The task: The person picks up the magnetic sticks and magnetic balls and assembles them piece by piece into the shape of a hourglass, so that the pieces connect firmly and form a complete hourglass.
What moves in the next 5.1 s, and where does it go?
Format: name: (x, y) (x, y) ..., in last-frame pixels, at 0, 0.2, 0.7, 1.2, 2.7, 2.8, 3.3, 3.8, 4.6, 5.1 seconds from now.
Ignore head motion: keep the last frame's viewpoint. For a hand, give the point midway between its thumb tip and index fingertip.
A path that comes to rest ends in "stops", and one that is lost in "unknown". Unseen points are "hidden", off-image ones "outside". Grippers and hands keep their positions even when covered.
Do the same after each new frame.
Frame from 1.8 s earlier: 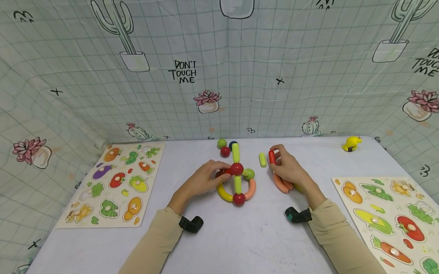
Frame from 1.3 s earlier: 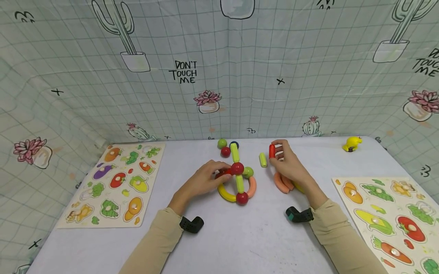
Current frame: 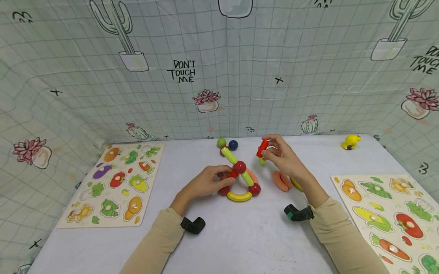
short red magnetic stick: (262, 148) (261, 148) (256, 150) (252, 150) (242, 152) (241, 152) (239, 152) (237, 153) stops
left hand: (236, 178) (237, 179) (237, 179) (236, 176) (244, 170) (244, 170) (243, 170) (241, 170) stops
right hand: (263, 145) (262, 145) (258, 147) (255, 147) (244, 149) (244, 149) (242, 150) (241, 152) (245, 148) (237, 148)

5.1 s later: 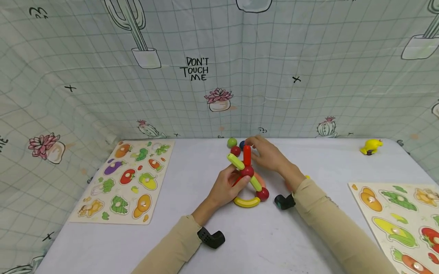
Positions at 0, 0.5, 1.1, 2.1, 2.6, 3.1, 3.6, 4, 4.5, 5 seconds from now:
red magnetic ball: (235, 151) (235, 151) (238, 150) (244, 142) (252, 134) (243, 135) (236, 139) (231, 142) (226, 147) (226, 151)
right hand: (248, 149) (239, 153) (238, 153) (246, 142) (253, 133) (246, 134) (239, 137) (233, 140) (229, 146) (228, 150)

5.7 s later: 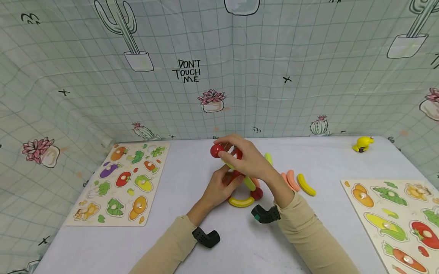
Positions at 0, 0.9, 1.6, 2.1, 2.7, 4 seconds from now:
right hand: (219, 149) (241, 133) (241, 141) (241, 142) (238, 147) (245, 144)

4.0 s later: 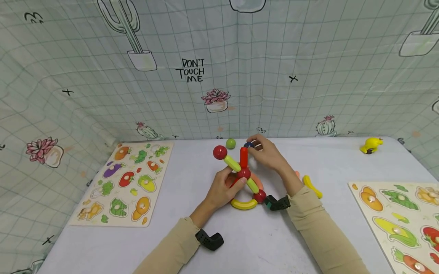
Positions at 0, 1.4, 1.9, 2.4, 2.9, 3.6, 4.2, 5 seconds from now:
blue magnetic ball: (248, 145) (248, 137) (246, 137) (245, 139) (243, 141) stops
right hand: (249, 145) (249, 133) (250, 132) (248, 134) (245, 136) (242, 137) (245, 135) (243, 143)

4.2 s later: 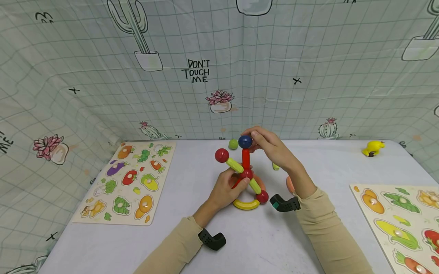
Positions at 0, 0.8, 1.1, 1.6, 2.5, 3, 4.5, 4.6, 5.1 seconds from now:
green magnetic ball: (233, 144) (233, 144) (233, 144) (233, 144) (235, 145) (237, 149) (240, 151) stops
right hand: (249, 135) (246, 144) (245, 144) (243, 147) (237, 149) (236, 152) (272, 161) stops

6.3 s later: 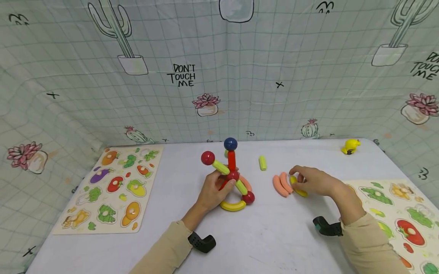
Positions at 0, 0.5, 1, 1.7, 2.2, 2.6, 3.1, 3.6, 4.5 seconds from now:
blue magnetic ball: (230, 144) (231, 144) (231, 144) (231, 144) (230, 144) (232, 145) (234, 145) (236, 144) (240, 143)
curved yellow magnetic stick: (298, 187) (298, 183) (285, 165) (264, 149) (253, 147) (249, 138) (227, 126) (215, 130) (218, 142)
right hand: (290, 181) (291, 176) (282, 158) (267, 148) (258, 148) (251, 140) (229, 128) (217, 133) (225, 140)

